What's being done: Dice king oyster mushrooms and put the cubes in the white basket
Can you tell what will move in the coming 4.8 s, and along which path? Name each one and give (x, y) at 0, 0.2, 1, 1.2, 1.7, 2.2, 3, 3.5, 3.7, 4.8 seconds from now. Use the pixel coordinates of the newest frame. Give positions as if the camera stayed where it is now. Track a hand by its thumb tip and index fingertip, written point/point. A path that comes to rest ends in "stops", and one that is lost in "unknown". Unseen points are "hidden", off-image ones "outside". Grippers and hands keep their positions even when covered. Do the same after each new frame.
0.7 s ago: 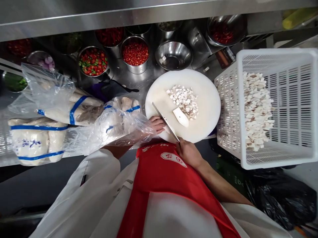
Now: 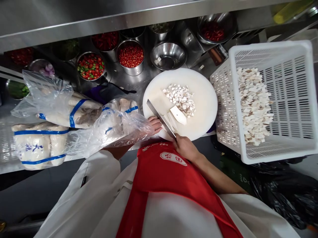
cleaver with black handle: (163, 122) (167, 130) (211, 123) (221, 128) (175, 137) (176, 127) (168, 127) (178, 122) (200, 120) (183, 119)
king oyster mushroom: (165, 126) (166, 123) (182, 127) (181, 127) (181, 127) (170, 126) (170, 118) (173, 119) (176, 122) (168, 121)
flat mushroom slice: (178, 115) (178, 115) (178, 115) (180, 118) (132, 88) hidden hidden hidden hidden hidden
left hand: (161, 129)/(163, 126) (160, 129)/(162, 126) (173, 118)/(175, 115) (179, 119)/(184, 117) (135, 92)/(130, 83) (167, 132)/(165, 128) (165, 130)/(164, 128) (159, 123)/(162, 122) (162, 123)/(177, 117) (151, 111)/(152, 109)
right hand: (175, 140)/(174, 141) (168, 145)/(166, 132) (211, 162)/(204, 146) (217, 164)/(213, 153) (193, 155)/(182, 152) (189, 144)/(187, 144) (183, 145)/(182, 146) (194, 153)/(186, 137) (206, 152)/(201, 137) (197, 141)/(189, 129)

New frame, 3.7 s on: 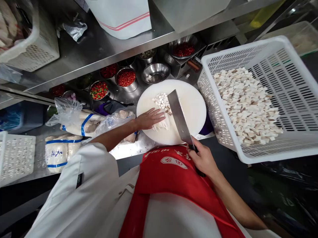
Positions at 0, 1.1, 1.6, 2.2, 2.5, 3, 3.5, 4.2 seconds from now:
cleaver with black handle: (181, 120) (170, 121) (167, 121) (167, 122) (157, 113) (167, 122) (159, 113) (155, 114)
king oyster mushroom: (160, 124) (152, 123) (152, 121) (153, 119) (153, 120) (151, 119) (151, 121) (151, 123)
left hand: (153, 128)/(164, 121) (140, 117)/(144, 116) (154, 123)/(153, 118) (159, 127)/(152, 116) (158, 127)/(153, 116) (156, 124)/(150, 117) (156, 126)/(152, 120) (156, 127)/(155, 125)
right hand: (190, 149)/(185, 136) (184, 141)/(176, 130) (180, 141)/(175, 131) (183, 140)/(179, 139) (170, 127)/(170, 127) (180, 138)/(179, 139) (171, 129)/(170, 128) (167, 129)/(165, 127)

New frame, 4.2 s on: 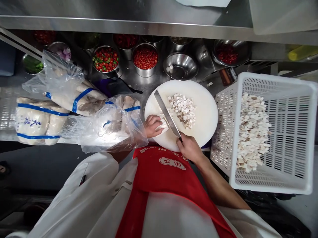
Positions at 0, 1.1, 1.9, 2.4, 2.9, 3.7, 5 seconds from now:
cleaver with black handle: (167, 116) (166, 128) (167, 134) (163, 126) (159, 128) (172, 146) (191, 150)
king oyster mushroom: (161, 124) (158, 125) (156, 126) (154, 129) (154, 129) hidden hidden
pile of diced mushroom: (183, 108) (183, 108) (183, 108) (183, 108) (183, 108) (183, 108) (195, 120)
left hand: (163, 129)/(162, 125) (160, 130)/(160, 129) (158, 129)/(157, 128) (154, 132)/(154, 130) (156, 133)/(158, 132) (159, 141)/(159, 139) unknown
right hand: (177, 137)/(174, 133) (177, 150)/(174, 147) (179, 156)/(176, 155) (175, 149)/(172, 144) (169, 147)/(168, 147) (188, 163)/(182, 160) (187, 172)/(180, 161)

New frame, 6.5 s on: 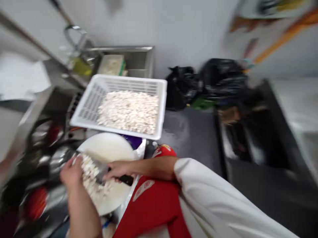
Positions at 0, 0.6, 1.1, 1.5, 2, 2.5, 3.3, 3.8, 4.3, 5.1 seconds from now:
cleaver with black handle: (101, 172) (120, 111) (144, 116) (125, 149) (121, 152) (108, 180) (116, 111) (136, 101) (118, 149) (104, 162)
pile of diced mushroom: (90, 173) (116, 109) (116, 109) hidden hidden hidden hidden hidden hidden hidden
small pile of diced mushroom: (102, 190) (102, 190) (102, 190) (102, 190) (105, 182) (103, 181) (104, 108) (120, 116) hidden hidden
left hand: (83, 158)/(78, 158) (117, 100)/(115, 97) (98, 105)/(100, 106) (90, 169)/(86, 167) (86, 186)/(85, 183) (92, 182)/(89, 181) (102, 102)/(97, 97) (116, 107)/(114, 105) (92, 181)/(88, 180) (89, 167)/(89, 164)
right hand: (101, 186)/(107, 178) (118, 118)/(120, 115) (149, 126)/(152, 126) (135, 155)/(137, 155) (126, 166)/(131, 162) (115, 197)/(118, 193) (117, 126)/(120, 123) (139, 124)/(142, 118) (124, 159)/(129, 157) (113, 177)/(119, 171)

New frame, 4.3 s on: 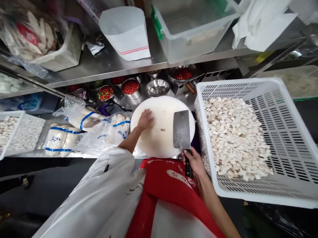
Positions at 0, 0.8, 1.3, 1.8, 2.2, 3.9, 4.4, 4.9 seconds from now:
cleaver with black handle: (182, 132) (171, 125) (178, 122) (185, 119) (165, 120) (177, 150) stops
clear mushroom bag with blue tape: (118, 129) (118, 129) (118, 129) (118, 129) (108, 133) hidden hidden (160, 125)
left hand: (152, 117)/(151, 112) (169, 118)/(169, 115) (201, 122)/(200, 122) (117, 152)/(116, 146) (97, 133)/(102, 133) unknown
right hand: (183, 150)/(184, 152) (169, 147)/(172, 148) unknown

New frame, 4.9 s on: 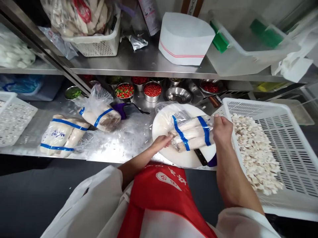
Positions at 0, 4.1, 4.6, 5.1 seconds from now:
king oyster mushroom: hidden hidden (191, 146) (166, 137)

